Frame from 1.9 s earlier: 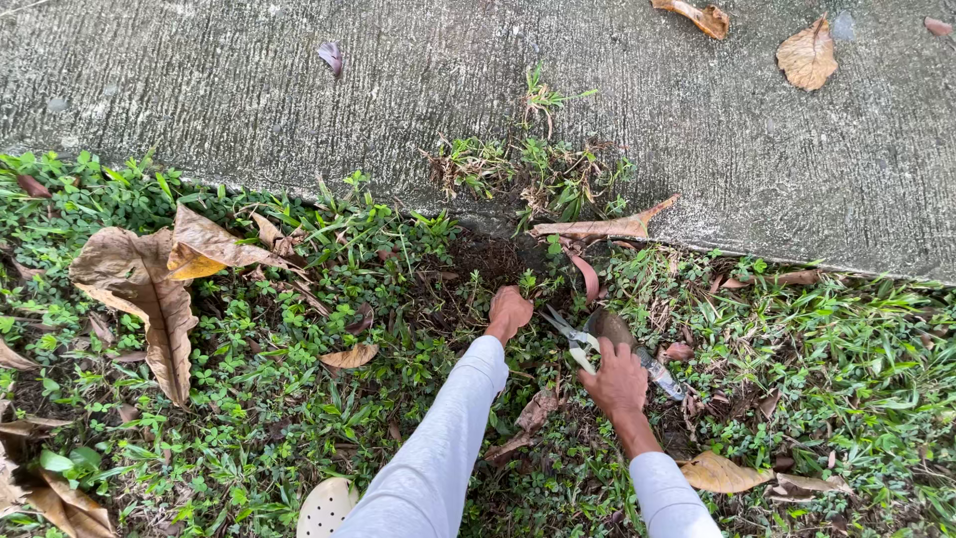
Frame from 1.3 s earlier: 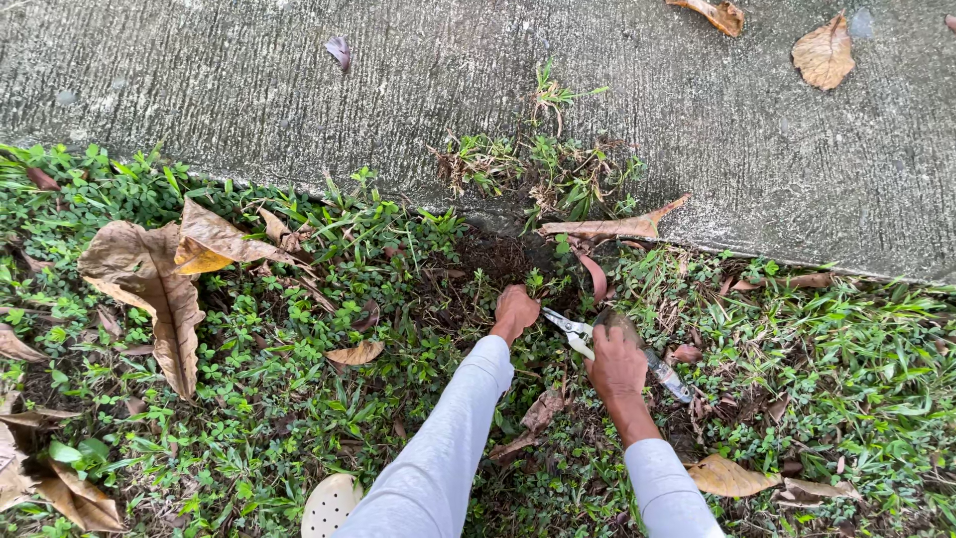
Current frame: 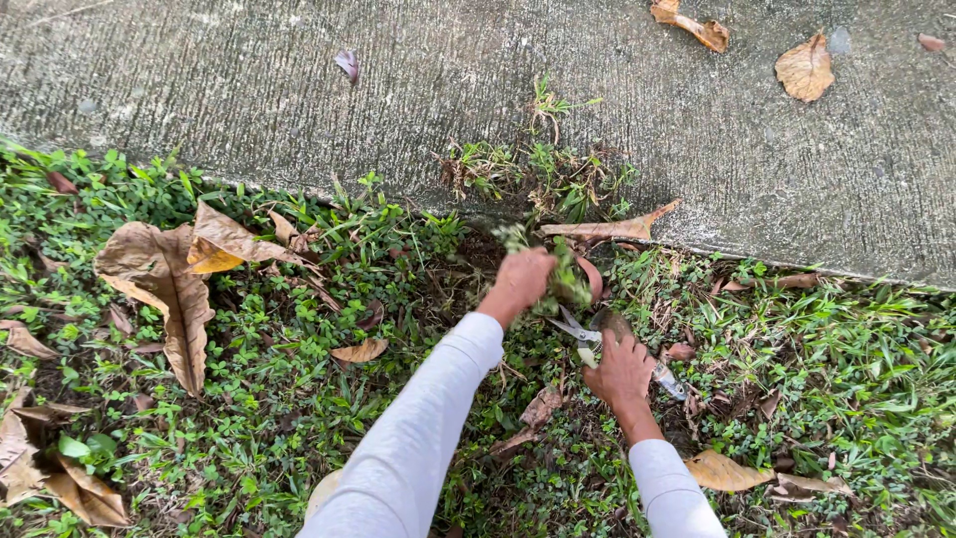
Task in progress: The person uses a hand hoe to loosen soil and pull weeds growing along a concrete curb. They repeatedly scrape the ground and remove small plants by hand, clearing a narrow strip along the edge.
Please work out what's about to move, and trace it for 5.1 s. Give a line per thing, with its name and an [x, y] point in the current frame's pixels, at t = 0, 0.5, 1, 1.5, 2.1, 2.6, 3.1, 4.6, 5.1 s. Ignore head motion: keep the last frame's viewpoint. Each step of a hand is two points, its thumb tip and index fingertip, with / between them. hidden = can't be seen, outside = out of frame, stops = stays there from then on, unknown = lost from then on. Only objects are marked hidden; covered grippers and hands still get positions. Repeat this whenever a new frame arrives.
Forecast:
white-handled garden shears: [586, 336] [589, 342] [584, 336] [598, 334] [569, 334] [566, 334] [580, 323] [574, 328] [573, 339]
bunch of leafy green weeds: [556, 266] [566, 295] [566, 290] [538, 248] [539, 283] [544, 294] [521, 241] [537, 149] [537, 149]
left hand: [543, 275]/[547, 270] [546, 297]/[553, 297] [550, 302]/[557, 293] [528, 248]/[533, 251] [525, 290]/[528, 289] [527, 300]/[534, 295] [523, 266]/[522, 262] [515, 309]/[517, 307] [530, 325]/[533, 320]
right hand: [588, 371]/[611, 335] [592, 370]/[612, 347] [585, 357]/[605, 335] [593, 363]/[620, 332] [572, 361]/[589, 329] [567, 357]/[584, 328] [574, 352]/[603, 323] [572, 359]/[596, 322] [573, 370]/[595, 334]

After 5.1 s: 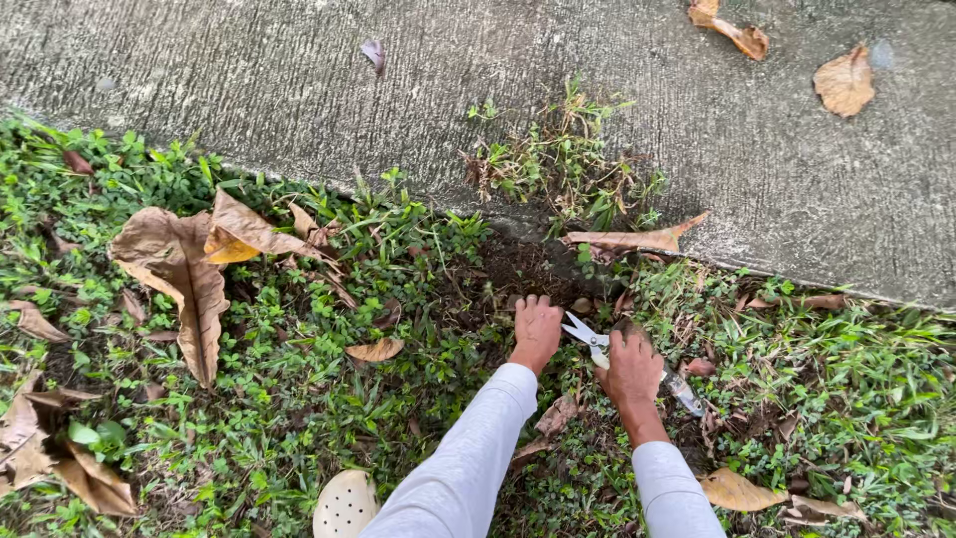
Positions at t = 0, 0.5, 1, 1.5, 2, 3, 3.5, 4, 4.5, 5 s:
white-handled garden shears: [595, 341] [592, 342] [602, 337] [598, 336] [589, 342] [591, 332] [575, 336] [566, 332] [613, 335] [608, 334]
left hand: [550, 326]/[552, 320] [557, 317]/[556, 314] [548, 247]/[544, 245] [547, 307]/[548, 306] [551, 305]/[556, 305] [544, 298]/[540, 301] [535, 287]/[538, 285] [536, 288]/[537, 287] [541, 306]/[542, 306] [540, 286]/[536, 279]
right hand: [594, 372]/[617, 337] [593, 371]/[610, 338] [595, 370]/[626, 341] [590, 366]/[616, 334] [583, 368]/[602, 339] [585, 362]/[612, 327] [571, 366]/[593, 332] [559, 362]/[582, 331] [610, 368]/[634, 331] [601, 365]/[627, 325]

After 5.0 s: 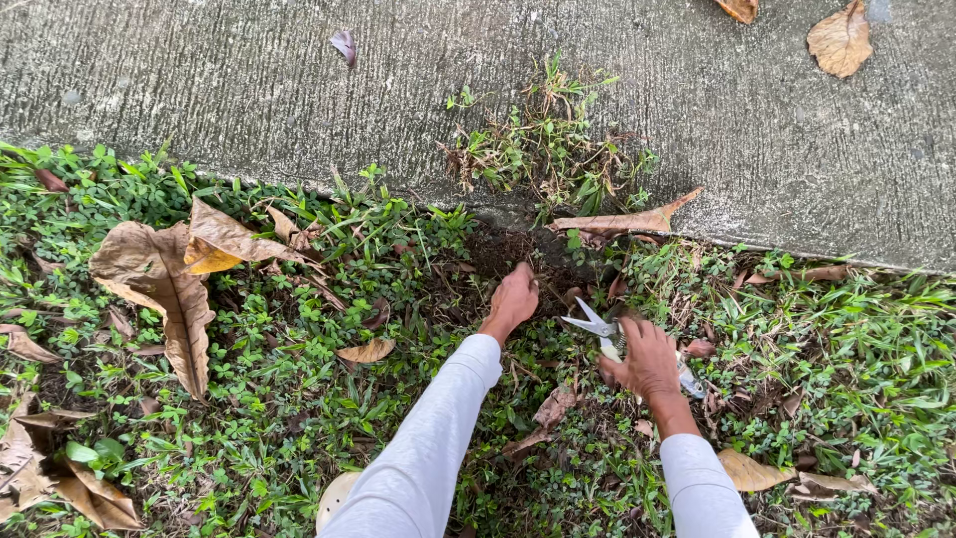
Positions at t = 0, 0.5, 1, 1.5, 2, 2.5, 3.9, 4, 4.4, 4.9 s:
white-handled garden shears: [603, 330] [581, 322] [573, 324] [566, 318] [565, 322] [564, 316] [561, 319] [560, 321] [574, 327] [551, 328]
left hand: [533, 284]/[528, 277] [531, 254]/[533, 258] [521, 292]/[520, 290] [519, 293]/[522, 289] [517, 292]/[523, 290] [526, 291]/[531, 288] [519, 291]/[525, 290] [515, 290]/[521, 289] [507, 291]/[507, 287] [515, 288]/[517, 284]
right hand: [597, 362]/[623, 320] [573, 352]/[600, 318] [567, 354]/[593, 325] [562, 347]/[585, 318] [562, 348]/[584, 324] [566, 347]/[585, 317] [560, 343]/[581, 319] [561, 343]/[582, 325] [573, 353]/[597, 322] [546, 352]/[568, 328]

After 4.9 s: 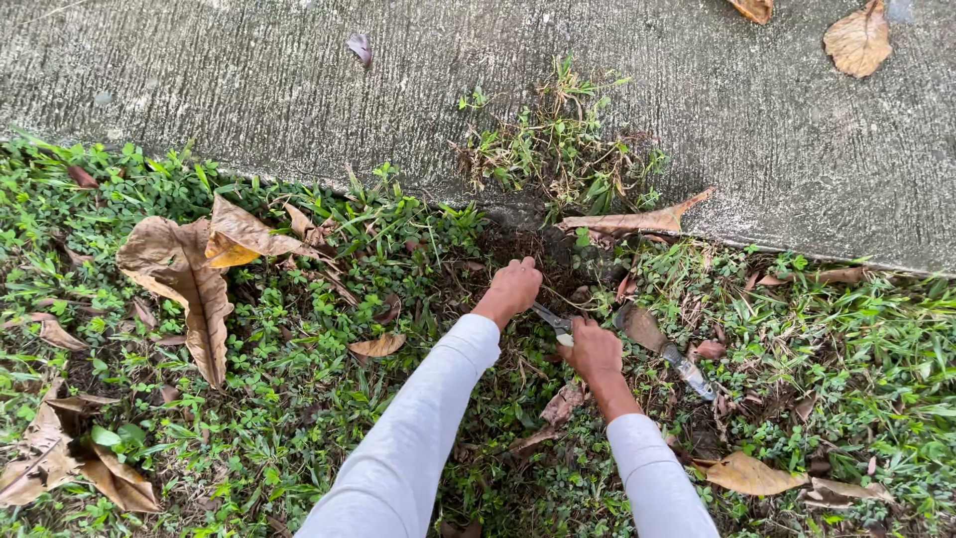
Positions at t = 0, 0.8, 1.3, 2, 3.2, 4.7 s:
white-handled garden shears: [562, 327] [600, 302] [601, 307] [590, 319] [591, 321] [552, 333]
left hand: [526, 287]/[528, 284] [575, 169]/[570, 80] [539, 281]/[545, 280] [531, 290]/[536, 281] [481, 285]/[490, 273] [542, 209]/[549, 198]
right hand: [556, 351]/[579, 328] [584, 326]/[625, 293] [586, 331]/[623, 306] [581, 345]/[611, 315] [581, 347]/[610, 316] [646, 364]/[669, 332]

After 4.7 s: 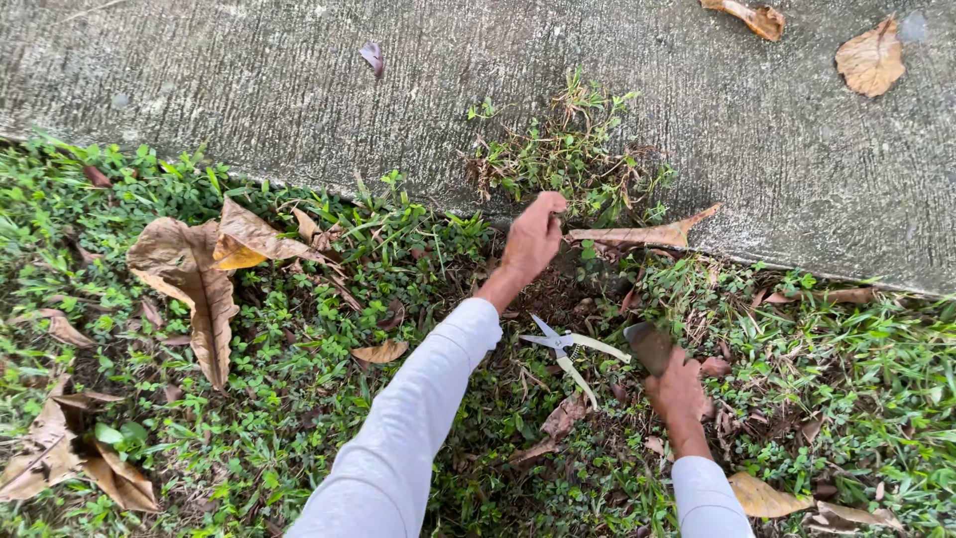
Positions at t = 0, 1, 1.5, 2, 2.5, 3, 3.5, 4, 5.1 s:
white-handled garden shears: [560, 344] [560, 344] [560, 344] [559, 344] [560, 344] [581, 325] [539, 332] [537, 333] [635, 335]
flat-bladed hand hoe: [660, 359] [597, 333] [577, 328] [601, 321] stops
left hand: [553, 220]/[561, 210] [510, 295]/[507, 289] [505, 292]/[503, 284] [507, 312]/[511, 298] [499, 312]/[497, 307] [500, 306]/[515, 307] [505, 285]/[506, 287] [507, 293]/[510, 289] [523, 344]/[527, 344]
right hand: [655, 380]/[678, 348] [593, 345]/[612, 317] [582, 347]/[590, 321] [554, 370]/[572, 336] [569, 383]/[598, 339] [584, 360]/[599, 328] [545, 362]/[559, 334] [546, 357]/[557, 337] [635, 366]/[660, 330]

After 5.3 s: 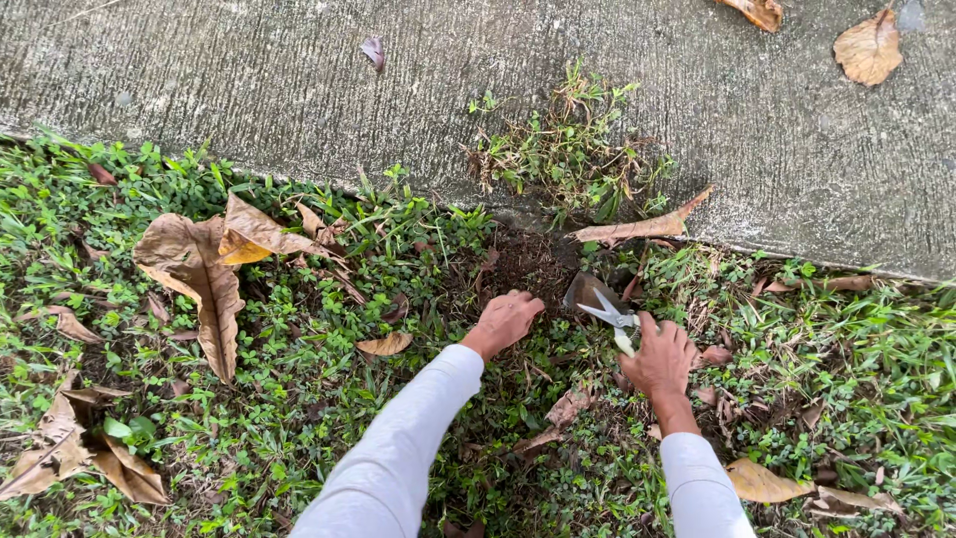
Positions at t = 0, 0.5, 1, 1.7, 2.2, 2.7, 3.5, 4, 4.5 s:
white-handled garden shears: [621, 323] [610, 328] [589, 325] [562, 323] [577, 331] [634, 324] [721, 357] [631, 357] [629, 354]
flat-bladed hand hoe: [600, 302] [600, 302] [600, 302] [600, 302] [600, 302] [600, 302] [689, 348] [678, 334] [699, 343]
long rolled brown leaf: [650, 227] [650, 227] [650, 227] [650, 227] [656, 141] [644, 143] stops
left hand: [528, 315]/[537, 311] [539, 311]/[548, 308] [527, 282]/[525, 279] [538, 288]/[533, 286] [598, 176]/[594, 162] [594, 249]/[595, 242] [610, 346]/[599, 344] [595, 319]/[603, 314] [611, 313]/[619, 297]
right hand: [626, 353]/[643, 317] [611, 360]/[631, 320] [593, 354]/[611, 320] [562, 349]/[581, 323] [579, 358]/[601, 323] [632, 354]/[654, 328] [696, 368]/[742, 362] [634, 368]/[669, 341] [698, 363]/[717, 360]

